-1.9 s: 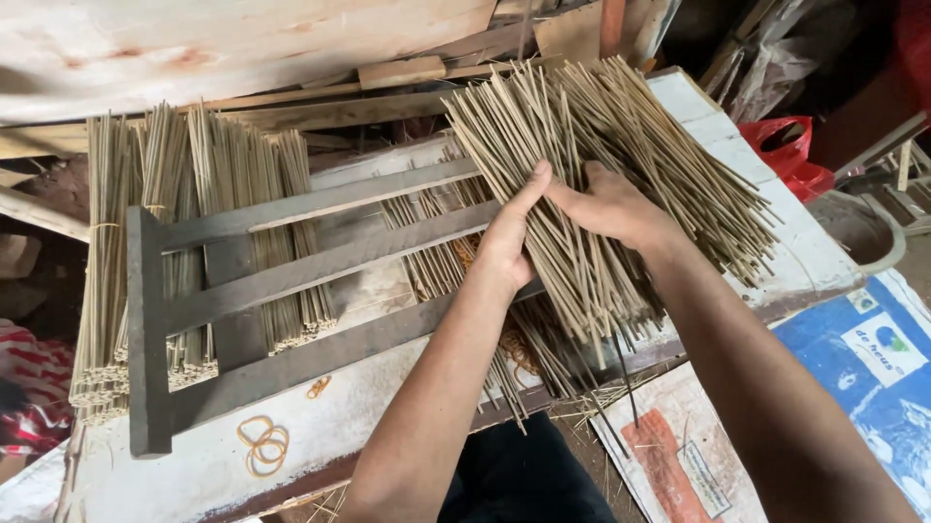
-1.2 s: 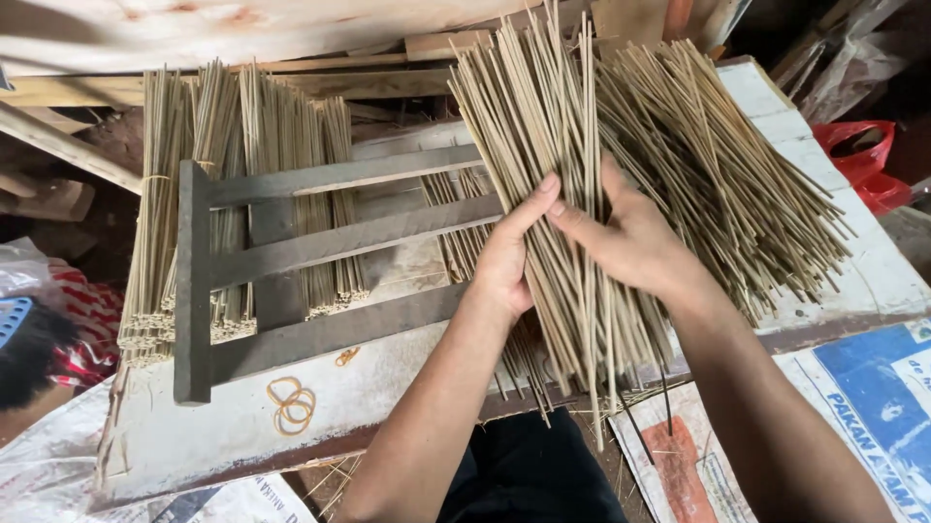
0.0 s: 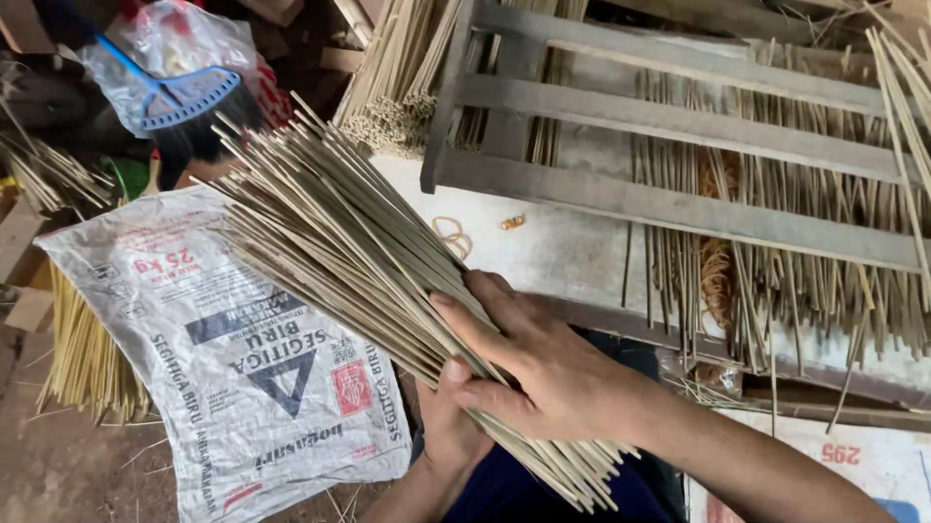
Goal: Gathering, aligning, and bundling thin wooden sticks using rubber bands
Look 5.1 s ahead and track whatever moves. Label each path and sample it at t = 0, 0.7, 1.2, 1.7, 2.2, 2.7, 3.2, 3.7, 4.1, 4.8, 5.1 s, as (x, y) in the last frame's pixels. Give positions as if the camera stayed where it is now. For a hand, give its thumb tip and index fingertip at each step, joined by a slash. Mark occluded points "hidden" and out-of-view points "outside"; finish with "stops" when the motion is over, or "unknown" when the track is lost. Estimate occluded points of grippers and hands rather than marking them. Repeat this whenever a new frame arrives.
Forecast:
bunch of thin wooden sticks: (407, 291) (451, 329) (503, 360) (571, 412) (605, 407) (609, 344) (627, 335) (637, 290) (621, 277) (641, 228) (648, 236)
left hand: (453, 360)/(441, 290) (463, 366)/(480, 324) (501, 375)/(535, 358) (581, 417)/(600, 387) (635, 398)/(626, 383) (625, 334)/(609, 328) (612, 317)/(630, 332) (661, 305)/(643, 292) (664, 263)/(633, 255) (680, 205)/(646, 181) (698, 215)/(621, 139)
right hand: (462, 395)/(439, 299) (464, 414)/(460, 334) (510, 415)/(538, 330) (580, 452)/(620, 375) (617, 437)/(663, 377) (621, 354)/(653, 314) (671, 346)/(690, 302) (666, 300)/(674, 285) (663, 269)/(661, 251) (678, 208)/(675, 202) (685, 231)/(699, 228)

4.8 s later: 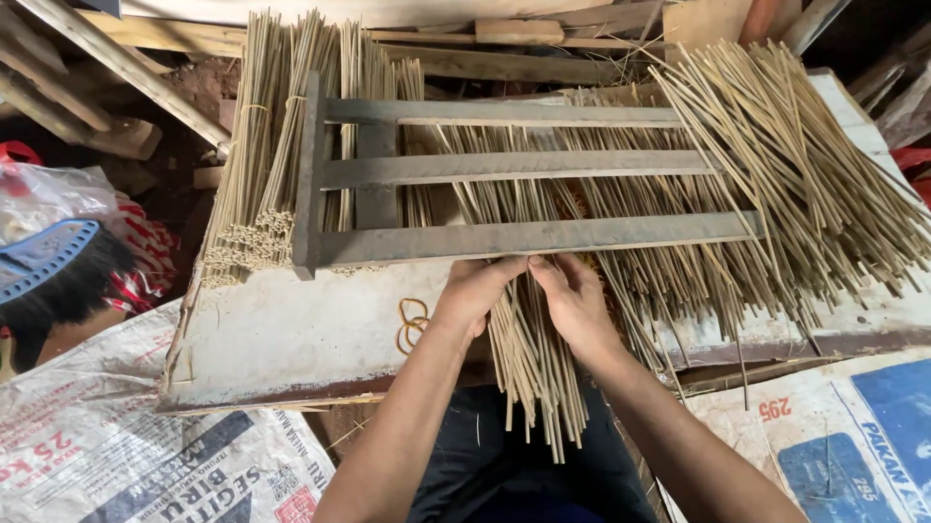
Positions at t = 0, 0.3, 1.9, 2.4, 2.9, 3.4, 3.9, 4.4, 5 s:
bunch of thin wooden sticks: (516, 283) (518, 291) (539, 286) (518, 285) (458, 285) stops
bunch of thin wooden sticks: (786, 167) (786, 167) (786, 167) (786, 167) (786, 167) (767, 160) (764, 171) (765, 173) (682, 167)
left hand: (536, 258)/(509, 239) (554, 262)/(472, 210) (545, 253)/(488, 204) (521, 260)/(477, 214) (722, 236)/(664, 247) (836, 114)/(739, 152) (815, 138)/(730, 159) (842, 106)/(729, 162) (757, 132)/(719, 146)
right hand: (534, 261)/(536, 252) (550, 277)/(567, 267) (535, 468)/(578, 474) (581, 433)/(577, 437) (867, 115)/(887, 109) (777, 133)/(802, 163) (837, 90)/(859, 152) (824, 93)/(807, 158) (774, 117)/(736, 143)

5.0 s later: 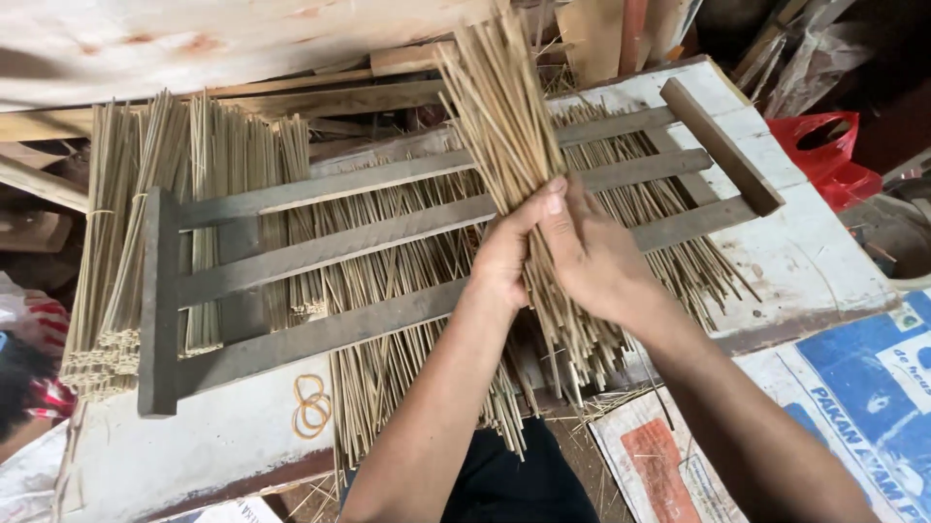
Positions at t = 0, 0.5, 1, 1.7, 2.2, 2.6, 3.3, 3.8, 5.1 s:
bunch of thin wooden sticks: (396, 298) (396, 298) (396, 298) (396, 298) (396, 298) (396, 298) (396, 298) (396, 298) (354, 295)
bunch of thin wooden sticks: (535, 203) (477, 248) (340, 332) (365, 333) (422, 309) (491, 275) (635, 254) (625, 260) (434, 286)
gray slatted wooden rack: (458, 214) (458, 214) (458, 214) (458, 214) (472, 209) (537, 158) (816, 224) (795, 233) (697, 220)
left hand: (568, 176)/(559, 182) (500, 260)/(514, 251) (351, 381)/(379, 364) (346, 422)/(416, 369) (413, 397)/(483, 355) (482, 378)/(557, 337) (640, 329)/(704, 314) (637, 322)/(695, 308) (355, 305)/(314, 320)
right hand: (541, 183)/(553, 188) (458, 290)/(506, 240) (347, 410)/(349, 331) (432, 340)/(427, 292) (490, 312)/(491, 270) (531, 259)/(535, 225) (701, 207)/(729, 199) (687, 217)/(715, 209) (419, 286)/(462, 245)

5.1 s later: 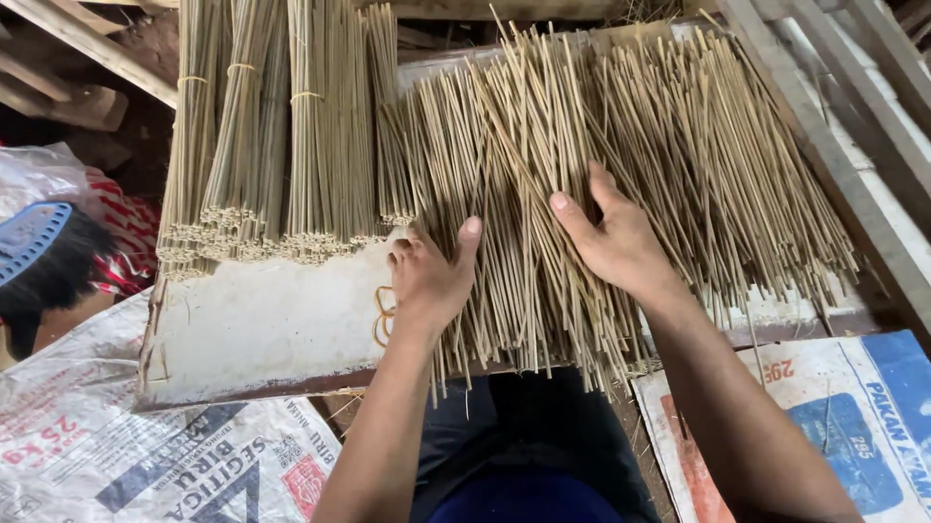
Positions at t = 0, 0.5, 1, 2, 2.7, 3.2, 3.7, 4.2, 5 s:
bunch of thin wooden sticks: (458, 211) (492, 179) hidden hidden hidden hidden hidden hidden hidden
bunch of thin wooden sticks: (553, 211) (555, 191) (544, 202) (534, 200) stops
clump of orange rubber bands: hidden hidden hidden hidden hidden hidden (594, 176) (589, 170) (635, 155)
left hand: (478, 218)/(414, 230) (554, 159)/(478, 180) (592, 168)/(485, 163) (598, 189)/(506, 125) (623, 208)/(605, 220) (600, 220)/(613, 209) (588, 222)/(587, 230) (585, 225)/(584, 230) (609, 205)/(597, 194)
right hand: (553, 206)/(591, 170) (567, 177)/(589, 151) (644, 199)/(624, 185) (631, 222)/(629, 213) (614, 242)/(612, 248) (621, 193)/(624, 195) (624, 215)/(624, 214) (603, 227)/(605, 212) (651, 155)/(648, 178)

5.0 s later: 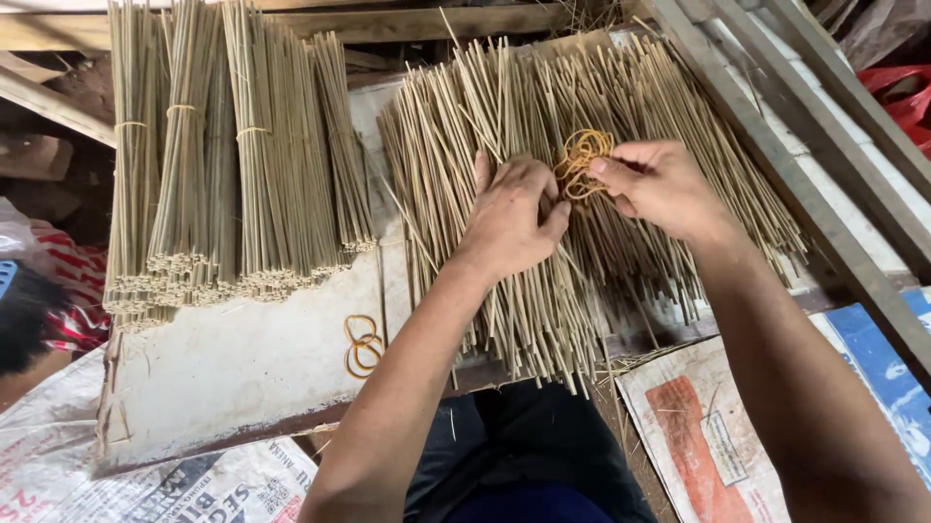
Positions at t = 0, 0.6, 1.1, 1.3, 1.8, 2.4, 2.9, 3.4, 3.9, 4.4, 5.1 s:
clump of orange rubber bands: (585, 163) (456, 206) (340, 321) stops
small handful of thin wooden sticks: hidden hidden hidden hidden hidden hidden hidden hidden (526, 198) (501, 216) (464, 302)
left hand: (566, 214)/(554, 203) (460, 241)/(449, 175) (328, 359)/(314, 302) (324, 369)/(309, 313) (420, 287)/(428, 248) (488, 237)/(481, 204) (464, 195)/(468, 183) (418, 234)/(413, 227) (442, 252)/(453, 246) (449, 210)/(466, 210) (490, 295)/(509, 291)
right hand: (598, 162)/(599, 184) (467, 227)/(466, 239) (359, 342)/(365, 334) (456, 253)/(450, 249) (584, 210)/(588, 209) (514, 180)/(518, 209) (539, 225)/(540, 255) (622, 189)/(629, 200) (504, 225)/(530, 241) (494, 256)/(498, 264) (539, 223)/(543, 230)

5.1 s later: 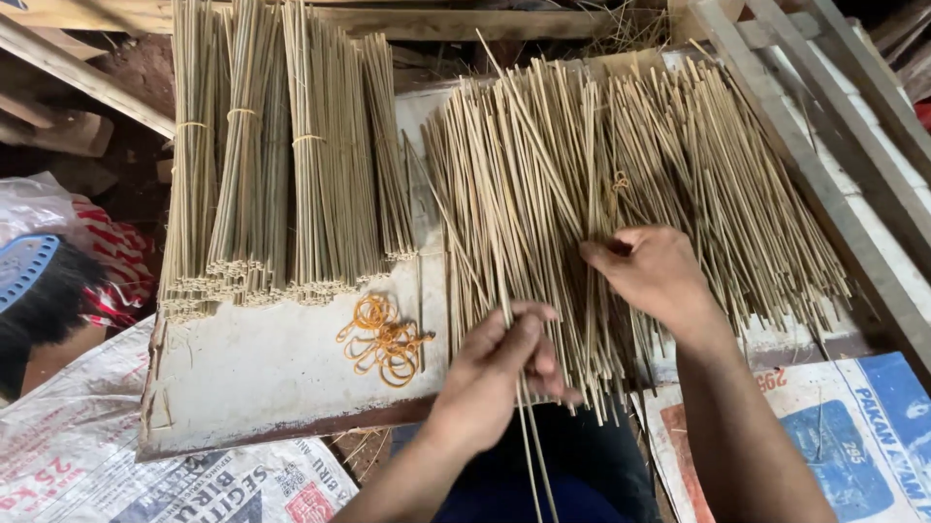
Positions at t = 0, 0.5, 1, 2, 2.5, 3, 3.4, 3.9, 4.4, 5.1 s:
small handful of thin wooden sticks: (509, 327) (485, 289) (487, 275) (482, 269) (502, 272) (503, 270) (504, 272) (487, 279) stops
left hand: (537, 323)/(554, 319) (503, 275)/(522, 267) (510, 264)/(524, 254) (502, 262)/(513, 252) (518, 258)/(521, 258) (525, 258)/(532, 255) (524, 258)/(531, 254) (507, 254)/(506, 260) (503, 247)/(510, 260) (503, 238)/(502, 245)
right hand: (584, 249)/(585, 255) (587, 256)/(597, 266) (585, 267)/(579, 283) (575, 247)/(571, 265) (620, 259)/(627, 268) (621, 262)/(623, 267) (618, 255)/(610, 268) (581, 266)/(592, 270) (586, 264)/(592, 290) (596, 294)/(596, 327)

